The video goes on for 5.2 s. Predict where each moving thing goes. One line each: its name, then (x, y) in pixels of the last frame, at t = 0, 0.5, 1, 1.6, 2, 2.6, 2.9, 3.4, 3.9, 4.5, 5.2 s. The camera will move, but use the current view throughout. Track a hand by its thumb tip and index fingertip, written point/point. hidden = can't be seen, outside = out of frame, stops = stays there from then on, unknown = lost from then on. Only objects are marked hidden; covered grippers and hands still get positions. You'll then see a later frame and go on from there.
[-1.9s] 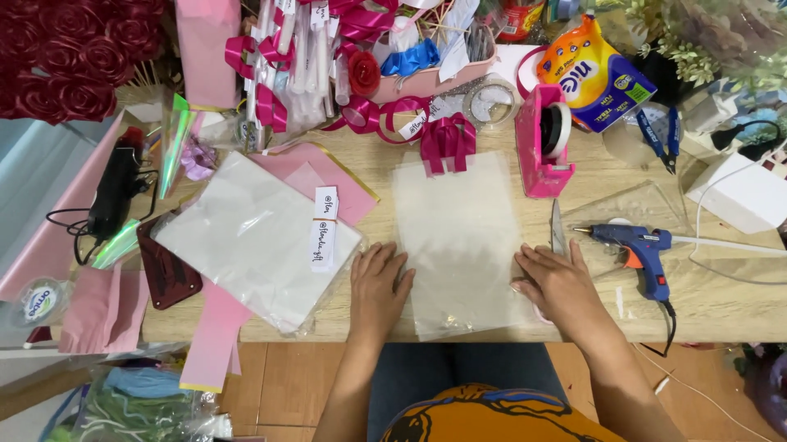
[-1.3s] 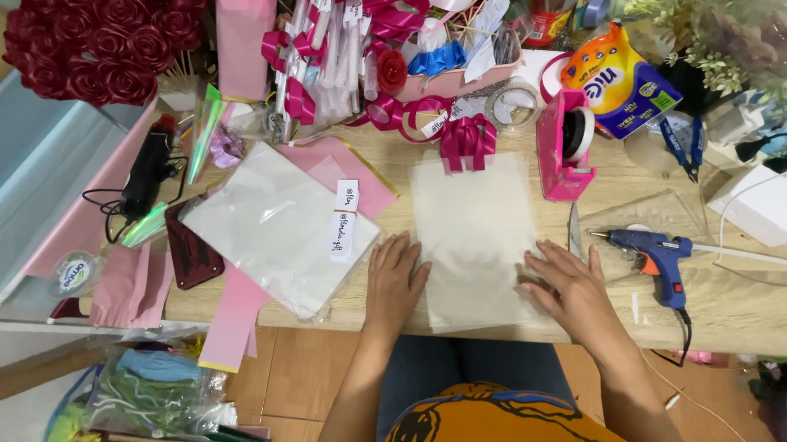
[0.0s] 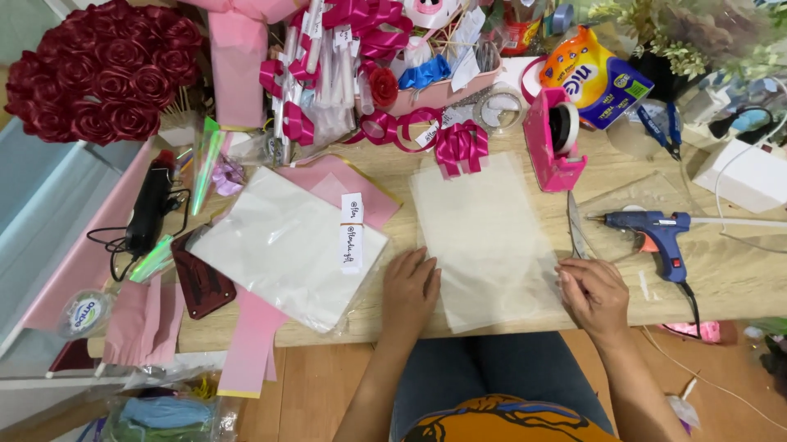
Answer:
rubber-banded bundle of white labels: (352, 231) (352, 231) (353, 226) (428, 254) (448, 248) (494, 259) (493, 260) (500, 270) (507, 272) (510, 271) (503, 275)
left hand: (438, 269)/(434, 258) (417, 263)/(420, 259) (362, 237)/(342, 236) (432, 260)/(427, 253) (437, 257)/(437, 243) (496, 280)/(484, 245) (498, 282)/(482, 244) (501, 289)/(486, 251) (509, 290)/(497, 250) (513, 289)/(501, 250) (510, 292)/(496, 257)
right hand: (562, 271)/(557, 271) (591, 257)/(580, 256) (580, 267)/(569, 264) (569, 276)/(554, 273) (563, 277)/(548, 277) (528, 287)/(527, 258) (531, 286)/(530, 258) (527, 292)/(525, 261) (534, 286)/(528, 260) stops

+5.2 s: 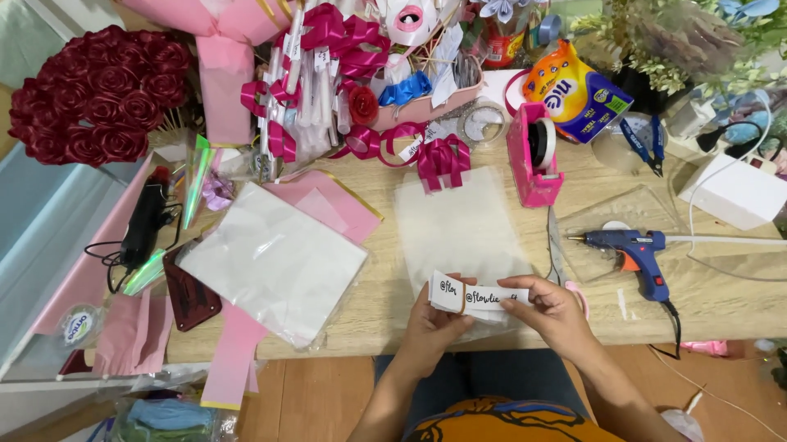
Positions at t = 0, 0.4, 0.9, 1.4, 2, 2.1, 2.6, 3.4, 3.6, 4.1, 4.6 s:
rubber-banded bundle of white labels: (471, 297) (468, 297) (467, 297) (468, 298) (463, 303) (463, 299) (467, 301) (465, 305) (465, 304) (460, 306) (455, 300)
left hand: (472, 316)/(462, 280) (470, 317)/(458, 278) (470, 319)/(459, 280) (472, 315)/(464, 284) (469, 322)/(452, 293) (467, 320)/(452, 289) (472, 321)/(457, 288) (476, 321)/(464, 294) (476, 319)/(464, 294) (471, 320)/(460, 296) (465, 315)/(454, 293)

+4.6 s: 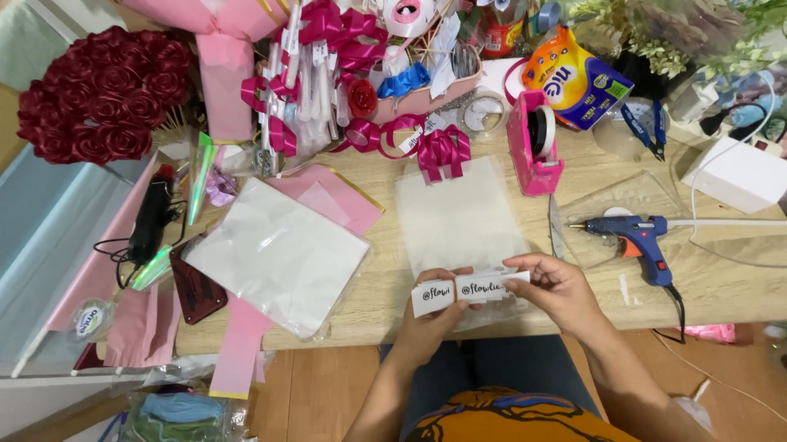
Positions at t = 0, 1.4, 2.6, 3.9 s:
rubber-banded bundle of white labels: (456, 290) (334, 245) stops
single white printed label: (492, 286) (544, 238) (477, 264) (581, 242)
blue hot glue gun: (636, 235) (636, 235) (637, 235) (655, 252)
left hand: (465, 304)/(454, 282) (354, 247)/(311, 224) (471, 269)/(475, 262) (570, 241)/(574, 225)
right hand: (508, 285)/(503, 264) (564, 248)/(569, 228) (640, 264)/(660, 246) (638, 276)/(642, 262)

